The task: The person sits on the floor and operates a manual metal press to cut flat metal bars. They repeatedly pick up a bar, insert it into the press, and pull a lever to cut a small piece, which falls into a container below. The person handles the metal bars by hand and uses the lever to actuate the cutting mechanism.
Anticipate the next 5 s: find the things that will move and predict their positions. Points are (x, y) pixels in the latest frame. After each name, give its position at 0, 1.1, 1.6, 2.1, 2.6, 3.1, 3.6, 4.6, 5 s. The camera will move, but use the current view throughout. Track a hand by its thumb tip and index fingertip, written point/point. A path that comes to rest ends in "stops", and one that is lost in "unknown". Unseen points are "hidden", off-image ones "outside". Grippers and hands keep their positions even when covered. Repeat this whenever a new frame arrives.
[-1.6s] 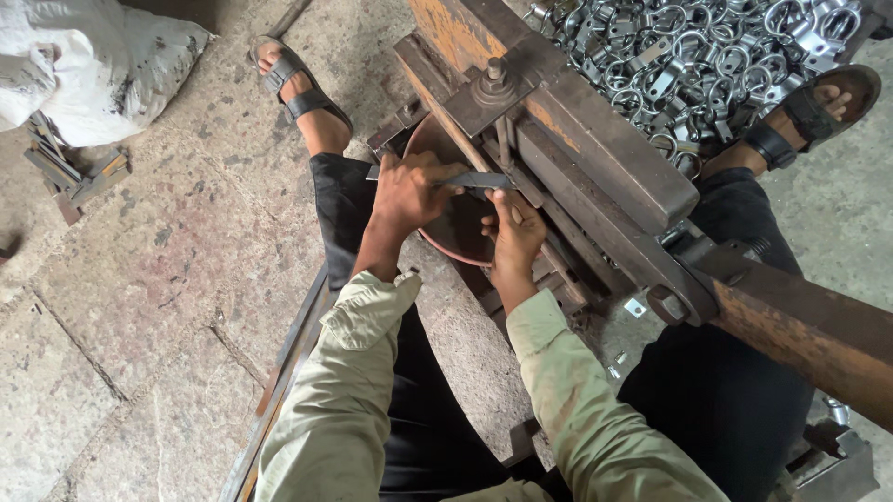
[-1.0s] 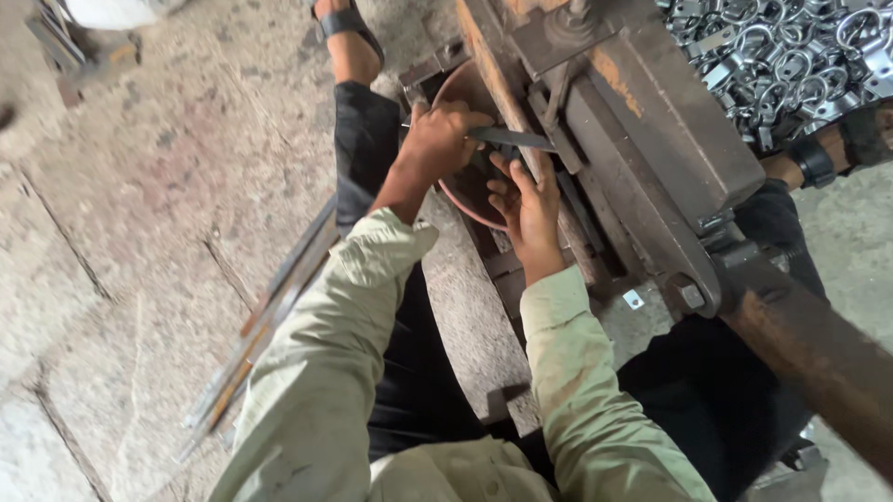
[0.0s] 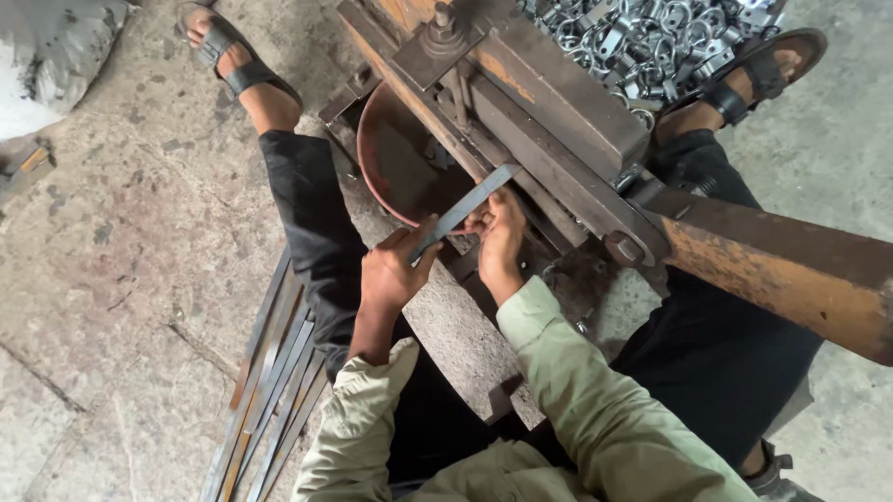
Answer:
short grey flat metal bar: (458, 213) (454, 202) (453, 201) (450, 195) (446, 192) (459, 180) (443, 155) (434, 143) (434, 142)
left hand: (439, 246)/(433, 215) (453, 220)/(449, 185) (454, 215)/(448, 181) (452, 205)/(448, 177) (422, 218)/(408, 202) (420, 181)/(416, 179) (440, 153)/(435, 155) (438, 141)/(423, 139) (438, 138)/(423, 136)
right hand: (500, 197)/(482, 191) (487, 183)/(479, 187) (485, 177)/(476, 186) (486, 176)/(474, 186) (475, 181)/(475, 186) (480, 183)/(482, 184) (482, 187)/(491, 166) (477, 183)/(481, 163) (480, 181)/(482, 164)

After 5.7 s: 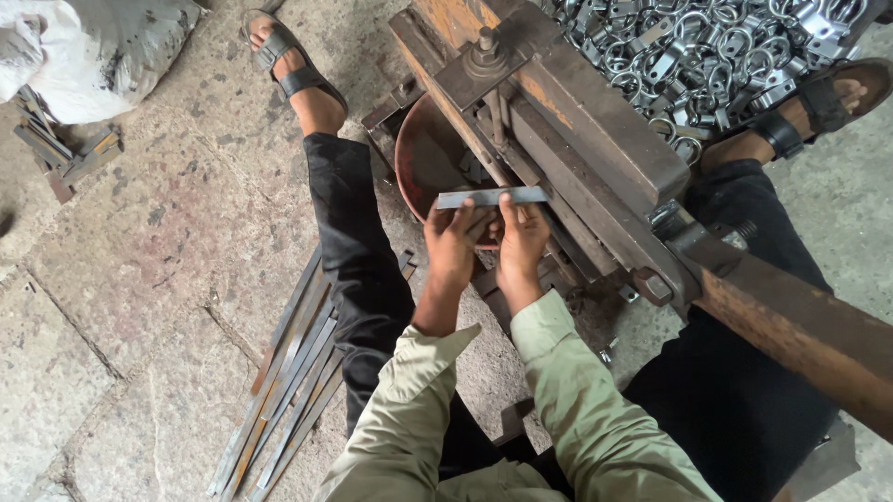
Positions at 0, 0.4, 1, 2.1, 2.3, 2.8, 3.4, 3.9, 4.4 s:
short grey flat metal bar: (491, 197) (502, 212) (491, 205) (494, 200) (494, 197) (501, 197) (500, 182) (503, 174) (501, 171)
left hand: (466, 205)/(463, 197) (482, 236)/(475, 209) (495, 210)/(485, 189) (501, 201)/(492, 189) (500, 204)/(492, 189) (476, 202)/(477, 202) (493, 177)/(497, 182) (496, 174)/(505, 182) (495, 172)/(503, 174)
right hand: (507, 196)/(505, 197) (521, 201)/(516, 201) (510, 205)/(513, 196) (516, 198)/(511, 195) (517, 199)/(511, 195) (504, 203)/(505, 202) (520, 212)/(516, 201) stops

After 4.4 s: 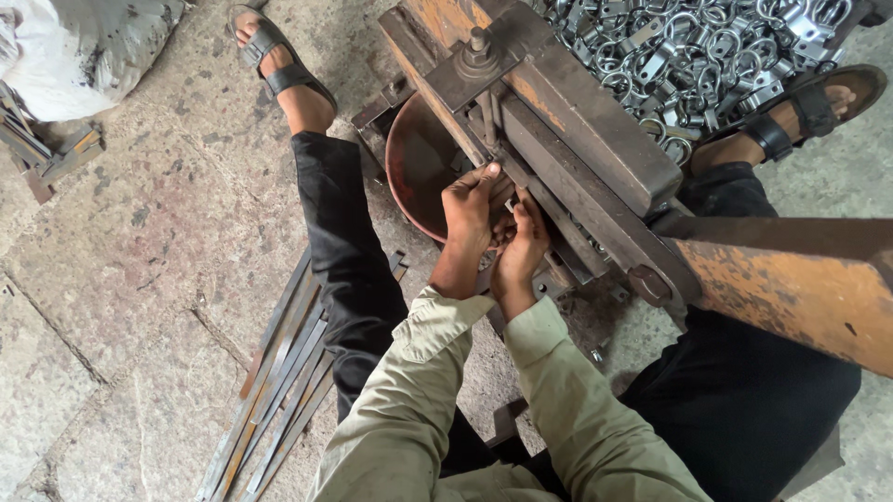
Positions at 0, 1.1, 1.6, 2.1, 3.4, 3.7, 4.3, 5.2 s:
long flat metal bar with rust patch: (251, 374) (251, 374) (251, 374) (275, 335) (368, 336) (390, 319) (371, 194) (369, 165)
left hand: (492, 166)/(500, 169) (484, 181)/(489, 183) (381, 260)/(362, 239) (328, 310)/(294, 290) (392, 309)/(391, 285) (376, 319)/(356, 306) (347, 182)/(335, 175) (383, 173)/(365, 158)
right hand: (518, 207)/(518, 187) (509, 212)/(506, 195) (527, 214)/(519, 204) (483, 252)/(476, 245) (455, 243)/(434, 245) (511, 212)/(492, 203) (524, 191)/(520, 183) (518, 184)/(512, 181)

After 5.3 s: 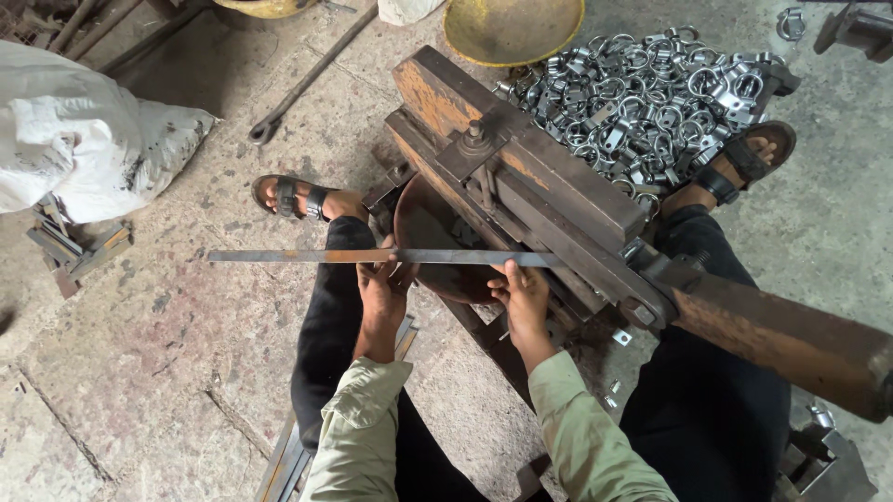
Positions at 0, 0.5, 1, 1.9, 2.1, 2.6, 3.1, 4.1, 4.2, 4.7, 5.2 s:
long flat metal bar with rust patch: (384, 255) (375, 238) (363, 235) (365, 235) (363, 232) (347, 227) (341, 231) (364, 414) (386, 412) (422, 390) (419, 384)
left hand: (393, 260)/(374, 248) (386, 240)/(380, 227) (383, 238)/(379, 228) (380, 237)/(378, 228) (379, 234)/(376, 226) (372, 228)/(369, 218) (373, 232)/(367, 222) (406, 389)/(401, 392) (421, 388)/(417, 384) (455, 343)/(447, 313) (456, 334)/(447, 306)
right hand: (510, 263)/(502, 264) (496, 250)/(491, 253) (488, 242)/(487, 246) (485, 239)/(483, 242) (484, 240)/(481, 243) (484, 239)/(480, 242) (478, 240)/(474, 242) (482, 269)/(474, 272) (484, 273)/(477, 274) (505, 259)/(492, 258) (506, 257)/(487, 250)

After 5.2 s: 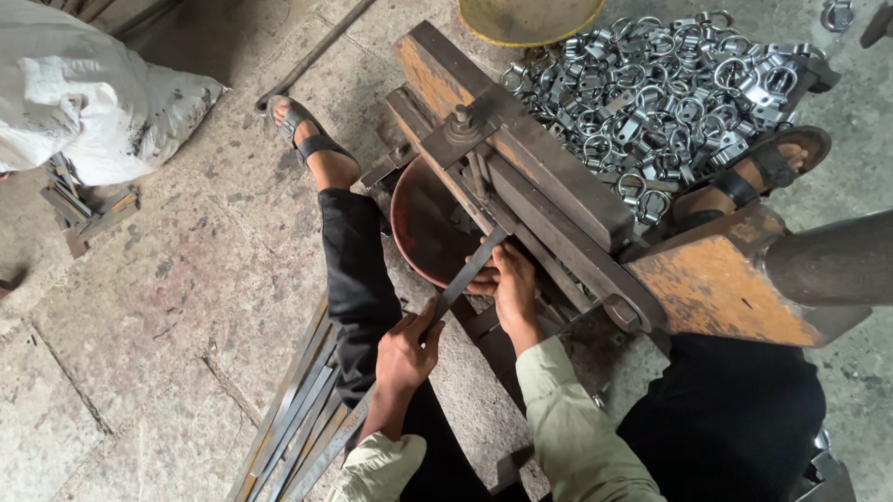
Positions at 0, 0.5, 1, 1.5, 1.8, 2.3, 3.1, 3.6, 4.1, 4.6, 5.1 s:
long flat metal bar with rust patch: (393, 368) (388, 363) (376, 359) (358, 368) (371, 352) (375, 342) (376, 340) (377, 346) (380, 335) (388, 260) (365, 219)
left hand: (440, 322)/(433, 292) (436, 318)/(430, 288) (430, 310)/(426, 282) (426, 310)/(424, 281) (425, 308)/(423, 282) (426, 307)/(424, 279) (424, 304)/(422, 279) (426, 305)/(423, 279) (428, 308)/(424, 285) (424, 263)/(426, 243) (438, 228)/(435, 209)
right hand: (498, 246)/(481, 238) (498, 244)/(481, 237) (495, 240)/(480, 233) (496, 239)/(482, 234) (495, 240)/(482, 235) (493, 244)/(481, 237) (491, 241)/(479, 235) (493, 238)/(481, 234) (491, 243)/(485, 244) (505, 249)/(495, 251) (489, 231)/(491, 231)

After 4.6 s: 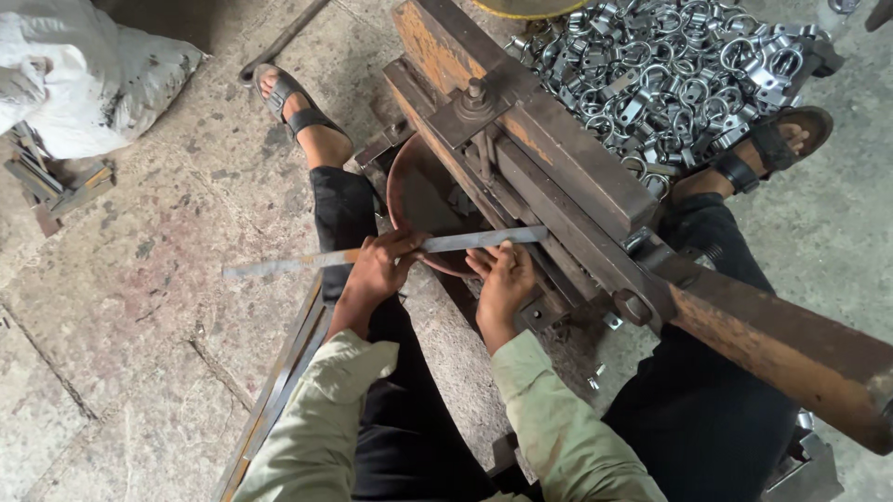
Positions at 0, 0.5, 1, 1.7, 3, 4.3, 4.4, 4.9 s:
long flat metal bar with rust patch: (385, 252) (360, 209) (360, 206) (343, 197) (397, 327) (402, 329) (402, 328) (397, 256)
left hand: (424, 256)/(425, 236) (439, 219)/(435, 199) (438, 219)/(436, 202) (435, 214)/(433, 194) (410, 327)/(405, 300) (420, 331)/(407, 307) (419, 331)/(409, 304) (403, 268)/(402, 247)
right hand: (507, 242)/(497, 243) (491, 223)/(493, 222) (491, 220)/(496, 218) (489, 217)/(491, 214) (495, 245)/(495, 226) (488, 246)/(486, 238) (487, 241)/(489, 232) (496, 238)/(500, 236)

